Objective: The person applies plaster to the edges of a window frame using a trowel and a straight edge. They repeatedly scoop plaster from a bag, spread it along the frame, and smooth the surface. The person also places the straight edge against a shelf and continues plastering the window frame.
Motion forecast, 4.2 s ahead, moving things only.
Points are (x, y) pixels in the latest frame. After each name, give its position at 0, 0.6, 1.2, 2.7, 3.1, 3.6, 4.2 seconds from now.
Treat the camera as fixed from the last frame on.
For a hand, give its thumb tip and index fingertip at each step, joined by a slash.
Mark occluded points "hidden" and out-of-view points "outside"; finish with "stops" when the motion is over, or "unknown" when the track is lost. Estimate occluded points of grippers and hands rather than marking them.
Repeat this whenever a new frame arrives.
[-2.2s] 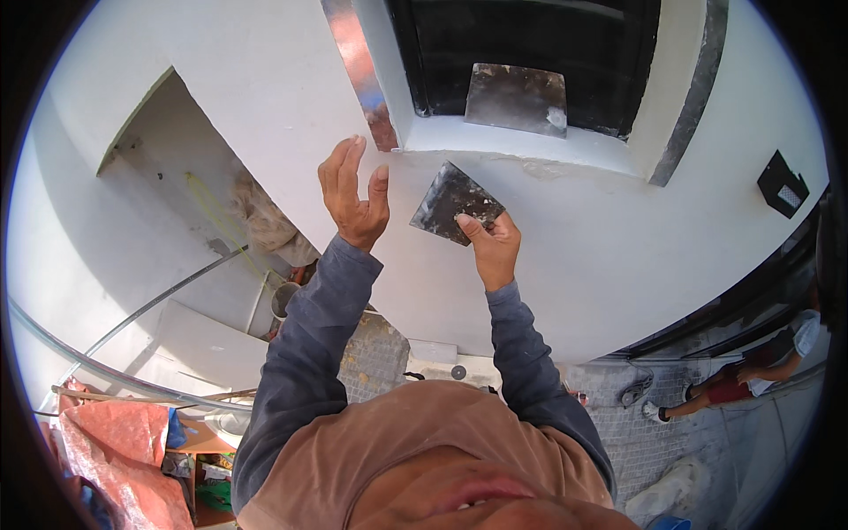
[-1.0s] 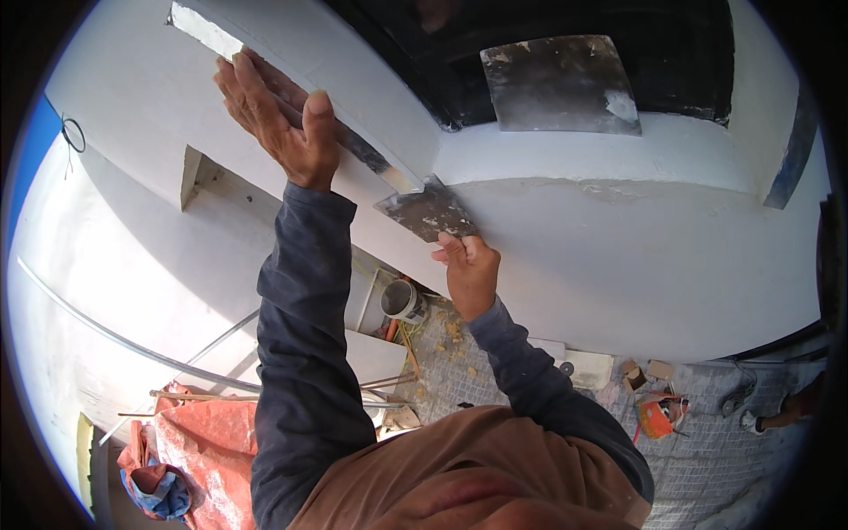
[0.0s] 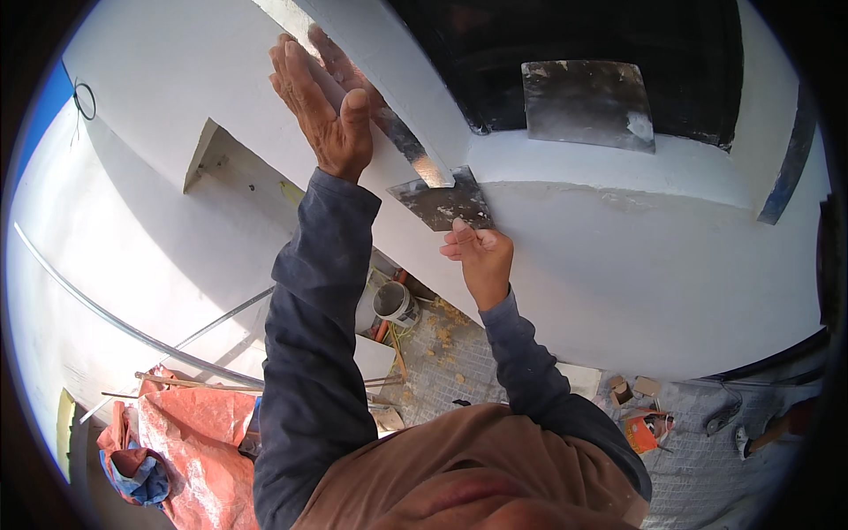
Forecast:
plaster-stained metal scraper blade: (443, 201) (449, 194) (435, 176) (410, 175) (401, 180) (431, 180) (419, 165)
left hand: (356, 104)/(296, 46) (434, 211)/(433, 216) (400, 186)/(399, 194) (393, 184)/(387, 205) (389, 193)/(386, 208) (405, 187)/(398, 196) (395, 173)/(388, 190)
right hand: (455, 221)/(450, 239) (479, 214)/(474, 228) (458, 222)/(462, 220) (452, 207)/(455, 212) (444, 206)/(449, 209) (462, 215)/(465, 217) (453, 200)/(457, 204)

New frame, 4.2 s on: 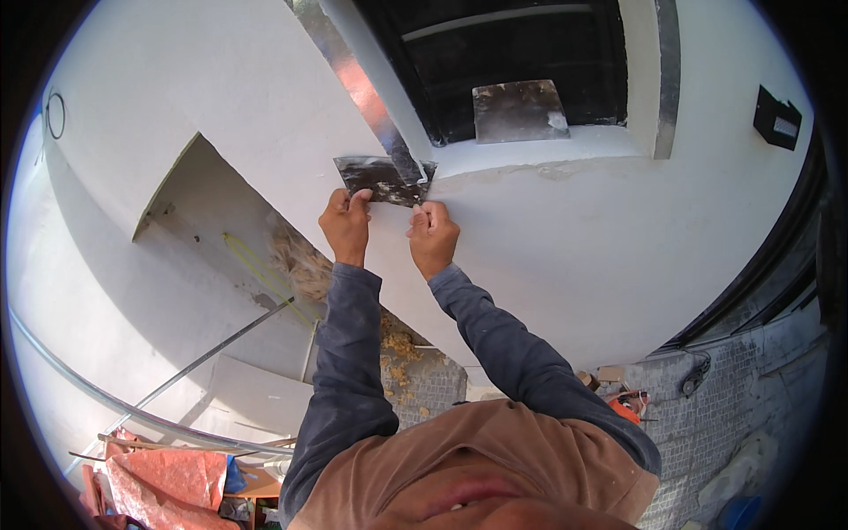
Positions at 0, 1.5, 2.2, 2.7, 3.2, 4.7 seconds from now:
plaster-stained metal scraper blade: (384, 180) (411, 191) (408, 177) (401, 175) (392, 171) (377, 246)
left hand: (364, 188)/(358, 204) (386, 198)/(365, 214) (380, 184)/(365, 201) (373, 180)/(360, 201) (364, 176)/(351, 201) (351, 247)/(353, 264)
right hand: (415, 207)/(418, 212) (434, 220)/(435, 222) (432, 209)/(435, 213) (428, 205)/(430, 209) (420, 200)/(421, 204) (399, 265)/(401, 261)

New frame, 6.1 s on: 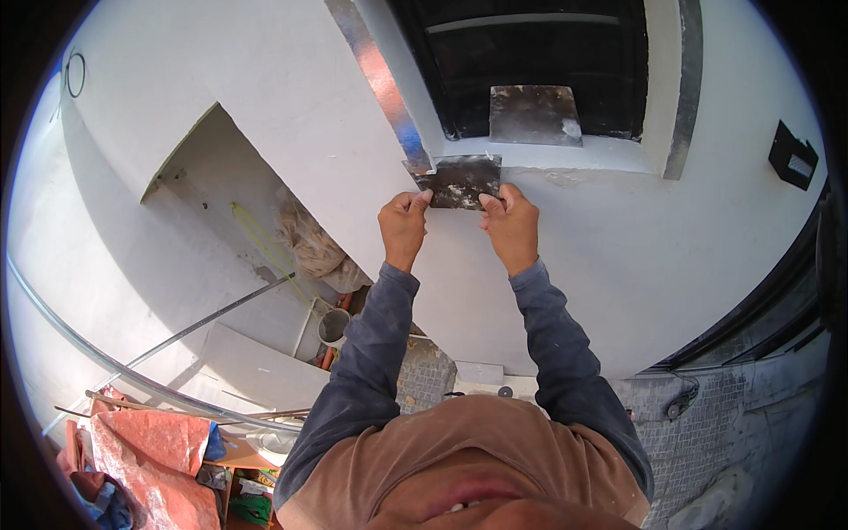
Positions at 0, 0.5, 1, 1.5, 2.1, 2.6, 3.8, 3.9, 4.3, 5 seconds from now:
plaster-stained metal scraper blade: (456, 182) (436, 169) (425, 161) (413, 148) (407, 144) (406, 138) (380, 104) (379, 103) (374, 93) (361, 67)
left hand: (429, 191)/(426, 209) (402, 175)/(395, 178) (390, 169)/(380, 143) (394, 159)/(367, 133) (431, 179)/(410, 144) (414, 175)/(403, 149) (423, 180)/(405, 153) (422, 179)/(404, 153) (431, 180)/(407, 152) (429, 180)/(408, 154)
right hand: (483, 196)/(491, 205) (469, 181)/(481, 189) (460, 172)/(470, 181) (450, 157)/(461, 167) (441, 145)/(454, 143) (438, 139)/(446, 138) (418, 94)/(424, 94) (417, 91)/(421, 91) (412, 78)/(420, 82) (397, 52)/(403, 53)

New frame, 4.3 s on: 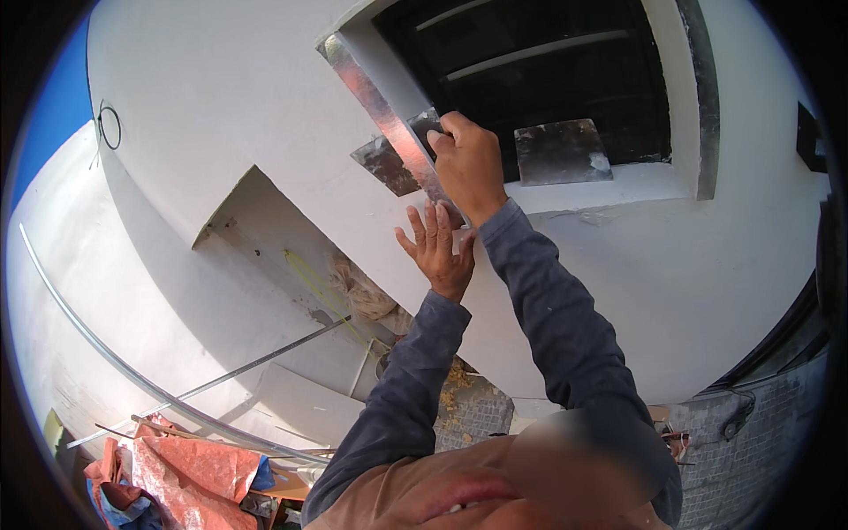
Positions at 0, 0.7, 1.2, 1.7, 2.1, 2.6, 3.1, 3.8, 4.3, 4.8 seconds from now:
plaster-stained metal scraper blade: (400, 152) (383, 128) (354, 79) (464, 142) (557, 370) (617, 385) (593, 436) (564, 454) (581, 425) (650, 483)
straight edge strip, shiny with a white back: (391, 125) (391, 125) (376, 129) (330, 217) (406, 336) (501, 351) (602, 385) (544, 420) (537, 418) (593, 445)
left hand: (470, 229)/(442, 204) (467, 229)/(444, 206) (473, 223)/(439, 208) (463, 293)/(439, 266) (497, 400)/(494, 357) (513, 415)/(534, 391) (569, 425)/(570, 423) (528, 446)/(529, 445) (517, 443)/(522, 442) (568, 447)/(571, 456)
right hand: (433, 132)/(443, 135) (414, 108)/(421, 108) (381, 58)/(393, 60) (554, 133)/(554, 153) (582, 363)/(585, 375) (650, 389)/(645, 393) (624, 434)/(619, 434) (581, 450)/(583, 437) (586, 445)/(590, 436) (635, 498)/(637, 495)

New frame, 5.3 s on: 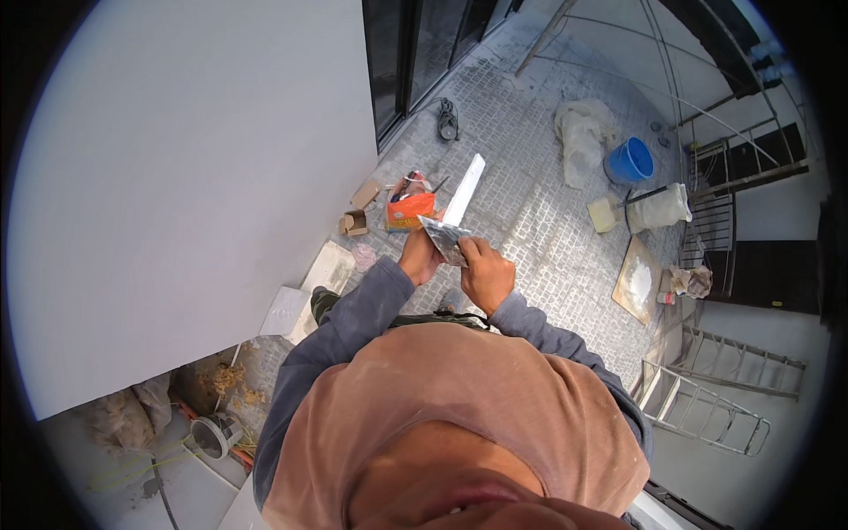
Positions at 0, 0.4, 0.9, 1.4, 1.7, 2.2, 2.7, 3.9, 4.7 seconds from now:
plaster-stained metal scraper blade: (444, 240) (575, 260) (660, 247) (699, 237) (702, 215) (690, 206) (688, 201) (688, 205) (672, 227)
straight edge strip, shiny with a white back: (461, 196) (609, 235) (691, 231) (717, 226) (717, 209) (708, 205) (702, 198) (707, 197) (708, 191)
left hand: (439, 215)/(455, 218) (579, 233)/(582, 233) (665, 241)/(667, 236) (700, 225)/(699, 227) (701, 210)/(702, 213) (694, 208)/(692, 210) (689, 200)/(687, 204) (695, 201)/(691, 204) (697, 210)/(691, 198)
right hand: (468, 266)/(462, 244) (582, 279)/(587, 259) (660, 264)/(668, 249) (698, 249)/(704, 238) (701, 228)/(706, 218) (690, 217)/(690, 209) (690, 213)/(688, 205) (689, 213)/(688, 210) (675, 230)/(673, 233)

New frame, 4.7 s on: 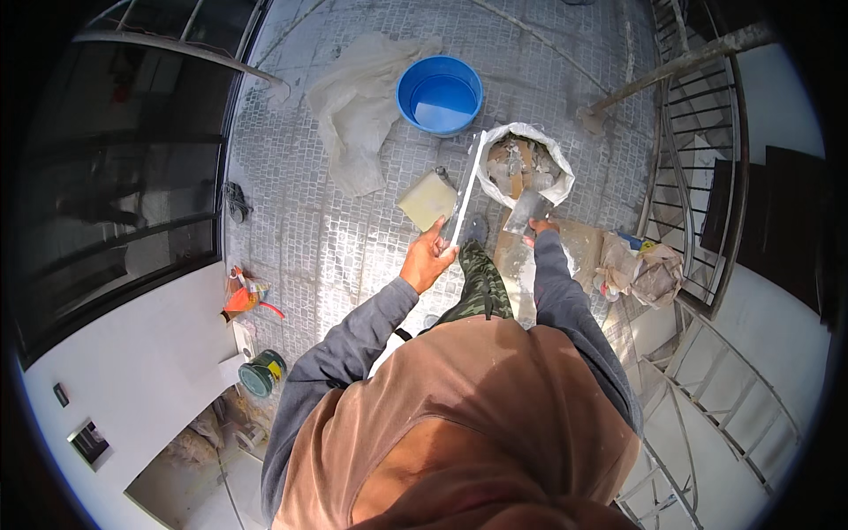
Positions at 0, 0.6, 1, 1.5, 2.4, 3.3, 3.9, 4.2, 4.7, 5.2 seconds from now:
plaster-stained metal scraper blade: (529, 213) (382, 344) (311, 402) (295, 449) (285, 452) (283, 441) (281, 433) (298, 413) (266, 388) hidden
straight edge strip, shiny with a white back: (465, 193) (336, 417) (306, 454) (293, 472) (291, 496) (330, 516) (328, 512) (328, 512) hidden hidden
left hand: (455, 252)/(440, 217) (358, 399)/(356, 380) (329, 442)/(323, 425) (306, 456)/(309, 453) (307, 483)/(308, 479) (342, 505)/(343, 504) (328, 469)/(332, 468) (297, 462)/(299, 460) (268, 451)/(271, 451) (153, 456)/(150, 458)
right hand: (532, 220)/(536, 223) (444, 262)/(445, 250) (302, 401)/(310, 396) (295, 453)/(295, 450) (282, 453)/(283, 451) (272, 435)/(272, 431) (291, 441)/(289, 435) (307, 424)/(308, 418) (268, 394)/(271, 390) (233, 385)/(238, 374)

